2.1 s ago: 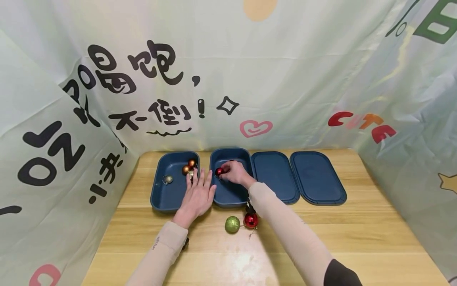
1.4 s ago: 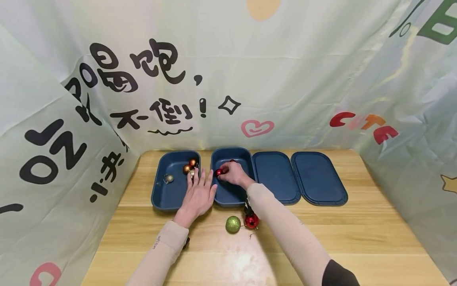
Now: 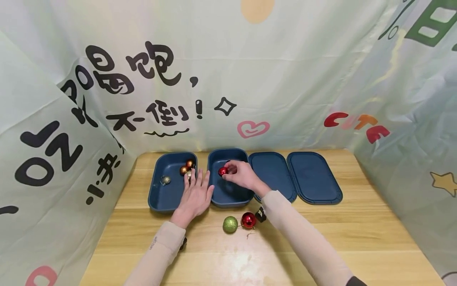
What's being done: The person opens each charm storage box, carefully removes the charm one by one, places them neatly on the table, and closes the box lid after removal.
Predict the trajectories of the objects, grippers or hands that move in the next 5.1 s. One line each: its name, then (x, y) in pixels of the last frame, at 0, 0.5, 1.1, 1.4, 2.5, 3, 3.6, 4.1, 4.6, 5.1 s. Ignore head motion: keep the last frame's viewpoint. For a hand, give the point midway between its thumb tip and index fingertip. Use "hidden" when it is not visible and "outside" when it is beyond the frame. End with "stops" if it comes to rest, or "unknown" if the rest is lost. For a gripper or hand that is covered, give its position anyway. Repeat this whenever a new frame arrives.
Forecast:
medium shiny red bauble: (223, 172) (232, 175) (242, 181) (245, 185) (258, 201) (262, 210) (265, 215) stops
right hand: (227, 173) (236, 176) (245, 183) (249, 187) (262, 204) (267, 213) (270, 218) stops

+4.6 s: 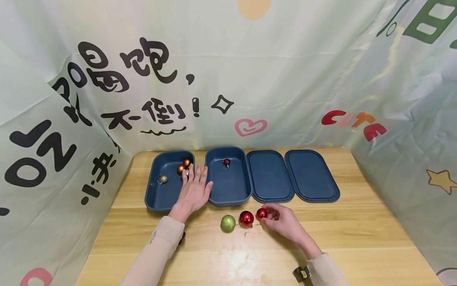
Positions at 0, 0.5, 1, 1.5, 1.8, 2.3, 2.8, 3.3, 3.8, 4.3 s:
right hand: (267, 216) (267, 215) (266, 200) (253, 176) (242, 166) (231, 161) (231, 158) (229, 160) (228, 163) (227, 166)

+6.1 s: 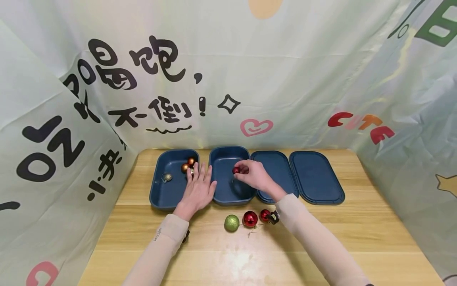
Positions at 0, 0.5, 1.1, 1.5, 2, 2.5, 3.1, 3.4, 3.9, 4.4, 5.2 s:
small dark red bauble: (236, 170) (245, 178) (261, 186) (267, 191) (273, 197) (276, 200) (278, 204) (280, 206) (282, 210) stops
right hand: (238, 173) (247, 180) (263, 189) (270, 194) (277, 200) (280, 203) (281, 207) (283, 209) (285, 211) stops

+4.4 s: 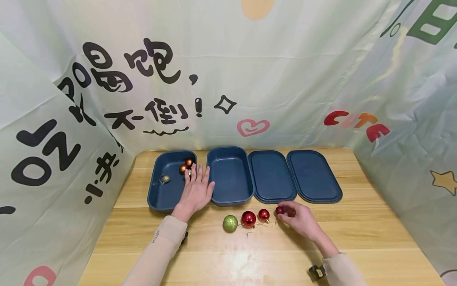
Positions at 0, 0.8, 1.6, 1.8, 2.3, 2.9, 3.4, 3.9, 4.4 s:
right hand: (283, 212) (283, 214) (283, 214) (283, 214) (284, 215) (283, 215) (285, 212) (283, 206) (273, 197)

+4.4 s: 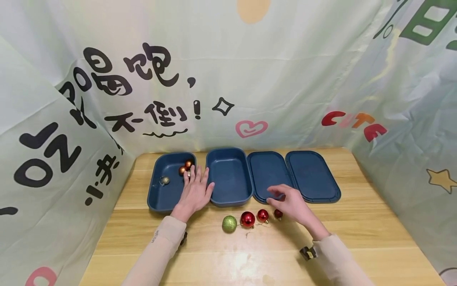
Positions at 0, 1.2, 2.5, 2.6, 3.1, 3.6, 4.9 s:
left hand: (213, 176) (173, 175) (160, 182) (160, 182) unknown
right hand: (272, 197) (227, 181) (196, 177) (193, 176) (179, 175) (172, 175) (166, 181)

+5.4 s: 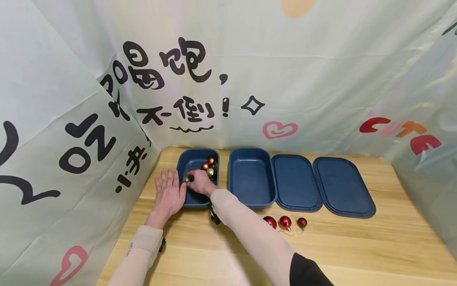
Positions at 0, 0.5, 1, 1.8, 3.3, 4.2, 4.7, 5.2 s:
small pale gold bauble: (186, 179) (186, 180) (187, 178) (190, 173) (208, 191) (225, 205) (234, 213) (240, 226)
right hand: (189, 180) (190, 180) (191, 178) (194, 175) (210, 194) (228, 208) (238, 216) (244, 230)

